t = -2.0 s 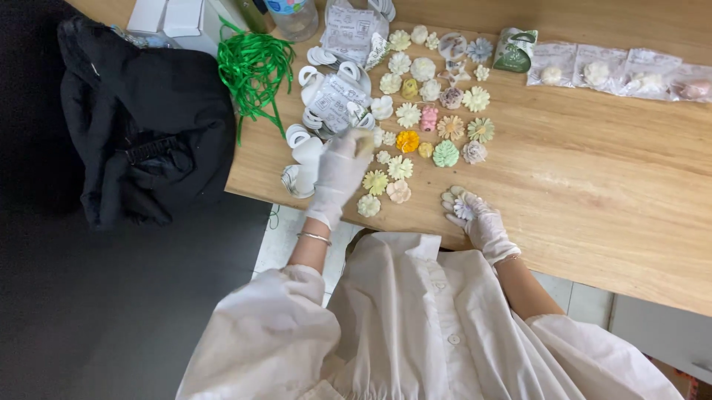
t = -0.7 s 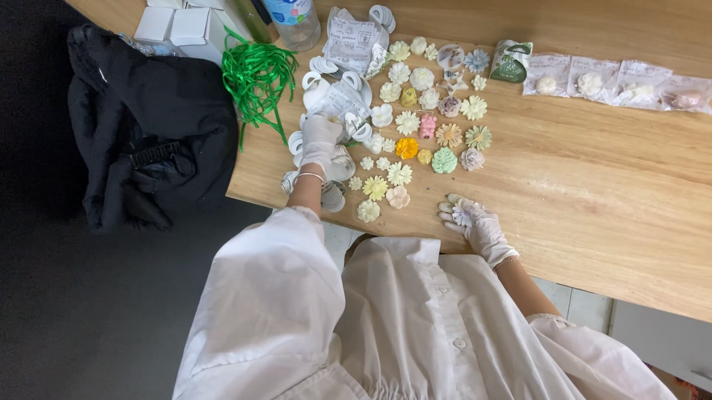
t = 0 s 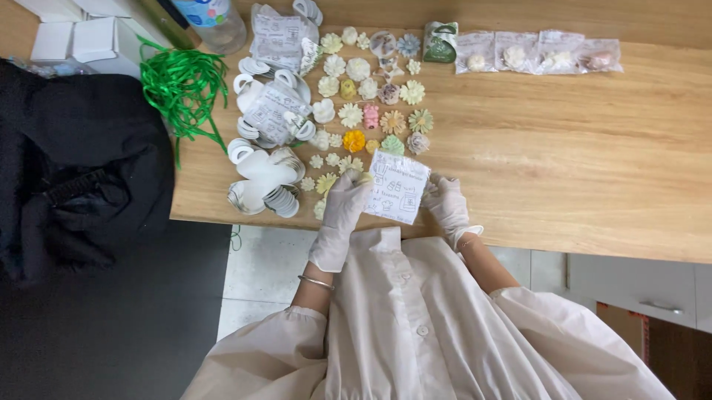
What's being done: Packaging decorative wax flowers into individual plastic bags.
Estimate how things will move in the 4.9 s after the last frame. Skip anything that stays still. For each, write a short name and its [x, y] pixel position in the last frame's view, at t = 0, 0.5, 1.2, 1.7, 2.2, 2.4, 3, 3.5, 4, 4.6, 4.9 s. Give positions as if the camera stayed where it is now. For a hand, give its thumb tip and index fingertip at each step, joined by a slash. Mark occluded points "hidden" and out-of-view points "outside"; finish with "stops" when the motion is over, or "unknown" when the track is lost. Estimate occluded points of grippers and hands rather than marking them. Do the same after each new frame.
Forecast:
white and purple wax daisy: hidden hidden hidden hidden hidden hidden hidden hidden [438, 181] [430, 191] [444, 161]
small printed plastic bag: [396, 187] [409, 203] [427, 189] [418, 179] [436, 176] [436, 182] [428, 181] [446, 208] [431, 205] [405, 200] [409, 201]
left hand: [369, 183]/[368, 183] [388, 191]/[385, 194] [421, 196]/[413, 165] [424, 199]/[424, 193] [445, 220]/[448, 210] [444, 234]/[450, 222] [449, 226]/[444, 221] [461, 248]/[454, 169] [420, 231]/[425, 177] [405, 223]/[389, 165] [409, 225]/[397, 170]
right hand: [420, 190]/[430, 180] [400, 195]/[405, 157] [420, 197]/[416, 187] [433, 188]/[415, 188] [443, 191]/[436, 184] [439, 193]/[437, 183] [438, 191]/[437, 190] [445, 199]/[439, 189] [426, 192]/[421, 193] [422, 210]/[437, 172] [430, 177]/[455, 148]

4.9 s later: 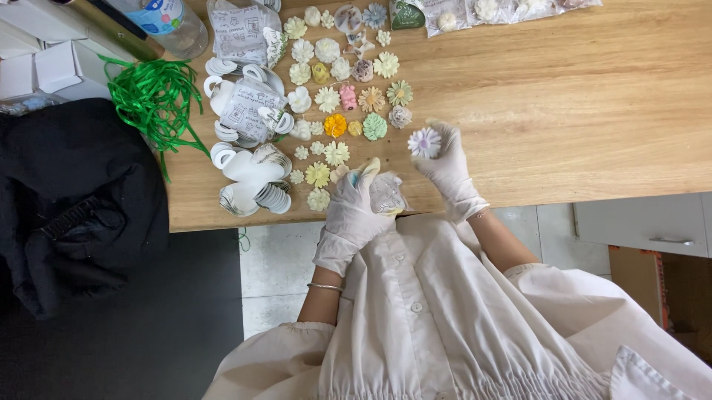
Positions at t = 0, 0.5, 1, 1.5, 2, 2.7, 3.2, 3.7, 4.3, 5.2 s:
white and purple wax daisy: [424, 142] [414, 49] [405, 75] [417, 66] [419, 77] [394, 66] [391, 68] [387, 68] [388, 68] [401, 63]
right hand: [412, 161]/[433, 127] [470, 22]/outside [445, 63]/[418, 30] [449, 62]/[430, 19] [449, 84]/[420, 24] [426, 65]/[403, 32] [425, 70]/[400, 55] [420, 72]/[396, 52] [415, 79]/[403, 50] [424, 85]/[421, 33]

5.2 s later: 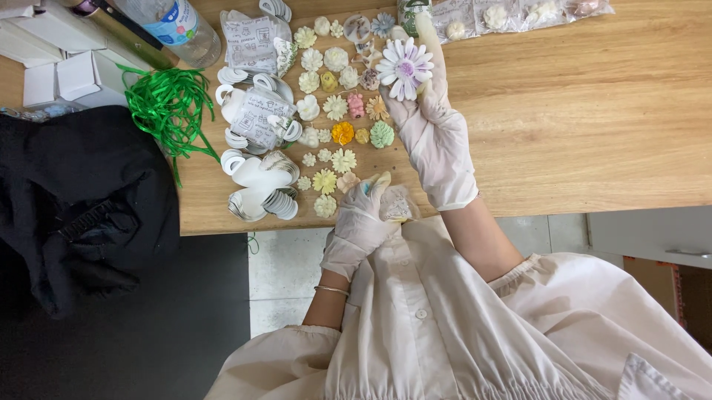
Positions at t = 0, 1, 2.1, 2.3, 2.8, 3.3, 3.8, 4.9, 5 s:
white and purple wax daisy: [405, 69] [411, 47] [404, 66] [406, 73] [403, 131] [392, 136] [394, 140] [390, 165] [389, 166]
small printed plastic bag: [398, 204] [399, 204] [398, 204] [386, 196] [369, 162] [376, 161] [377, 156] [384, 170] [384, 170]
left hand: [399, 223]/[385, 173] [399, 225]/[386, 174] [398, 224]/[386, 174] [394, 213]/[374, 165] [383, 178]/[348, 122] [383, 181]/[354, 124] [401, 180]/[348, 120] [376, 176]/[374, 160] [376, 176]/[374, 160]
right hand: [427, 91]/[425, 39] [436, 83]/[415, 40] [409, 99]/[416, 45] [408, 102]/[418, 48] [416, 137]/[412, 110] [398, 150]/[397, 124] [401, 151]/[409, 131] [413, 167]/[408, 152] [413, 176]/[407, 155]

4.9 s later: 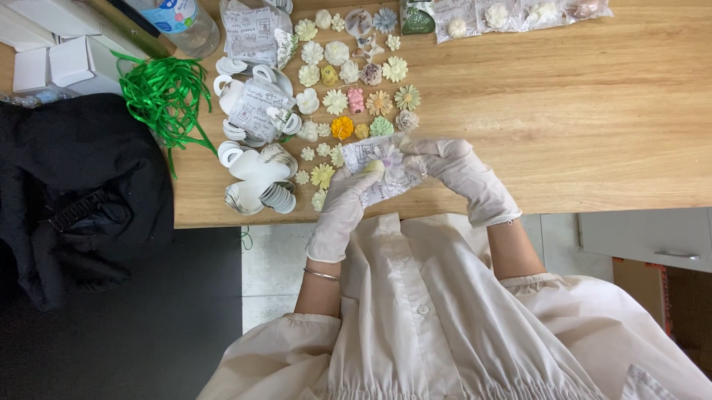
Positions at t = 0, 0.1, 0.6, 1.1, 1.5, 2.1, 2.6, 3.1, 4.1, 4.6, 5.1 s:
white and purple wax daisy: [389, 162] [389, 163] [392, 169] [391, 160] [397, 166] [407, 176] [417, 185] [437, 190] [477, 67] [476, 62] [450, 79]
small printed plastic bag: [384, 167] [383, 167] [395, 168] [395, 155] [416, 166] [408, 170] [423, 182] [436, 178] [476, 62] [475, 59] [450, 75]
left hand: [375, 172]/[374, 157] [376, 173]/[374, 157] [391, 166]/[392, 156] [379, 160]/[382, 149] [423, 183]/[365, 121] [398, 181]/[378, 134] [398, 168]/[398, 165] [394, 152]/[398, 156] [364, 199]/[372, 196] [374, 202]/[379, 196] [284, 177]/[279, 174]
right hand: [413, 164]/[409, 150] [413, 173]/[407, 152] [417, 173]/[410, 162] [421, 152]/[430, 117] [431, 172]/[430, 124] [411, 181]/[401, 163] [422, 179]/[417, 170] [447, 149]/[449, 129] [474, 78]/[477, 79] [477, 79]/[488, 82] [464, 171]/[453, 169]

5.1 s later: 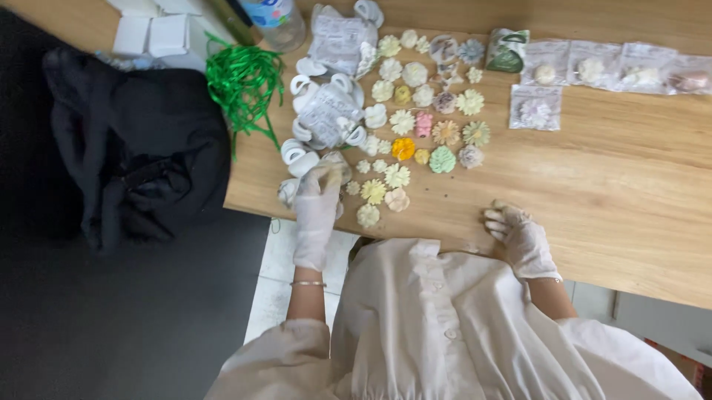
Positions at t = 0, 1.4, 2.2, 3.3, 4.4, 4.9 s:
small printed plastic bag: [329, 113] [331, 117] [434, 235] [433, 231] [441, 213] [453, 192]
left hand: [338, 174]/[333, 170] [322, 119]/[322, 119] [421, 218]/[416, 226] [433, 235]/[436, 172] [460, 231]/[470, 215] [474, 238]/[482, 221]
right hand: [509, 209]/[498, 204] [497, 212]/[487, 210] [442, 205]/[440, 189] [449, 226]/[450, 220] [474, 209]/[475, 203] [479, 206]/[473, 196]

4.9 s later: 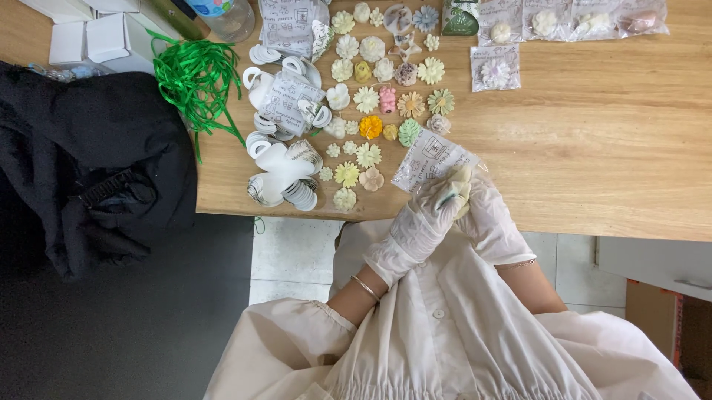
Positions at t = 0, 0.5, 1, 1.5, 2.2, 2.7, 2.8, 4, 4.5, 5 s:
small printed plastic bag: [432, 163] [440, 174] [437, 212] [310, 196] [317, 185] [376, 147] [379, 149] [402, 157] [401, 158] [408, 159]
peach wax flower: [372, 179] [372, 179] [372, 179] [372, 179] [377, 168] [413, 94] [417, 91] [446, 88] [443, 87] [451, 94]
left hand: [458, 207]/[464, 190] [476, 248]/[479, 219] [428, 219]/[436, 172] [328, 201]/[295, 174] [337, 190]/[310, 168] [386, 147]/[383, 104] [388, 148]/[386, 115] [415, 154]/[411, 104] [413, 157]/[406, 97] [423, 158]/[418, 99]
right hand: [460, 175]/[452, 166] [469, 172]/[454, 170] [428, 205]/[423, 205] [403, 192]/[410, 171] [373, 185]/[386, 169] [403, 123]/[428, 75] [408, 124]/[428, 67] [435, 123]/[453, 58] [428, 128]/[452, 62] [430, 125]/[448, 74]

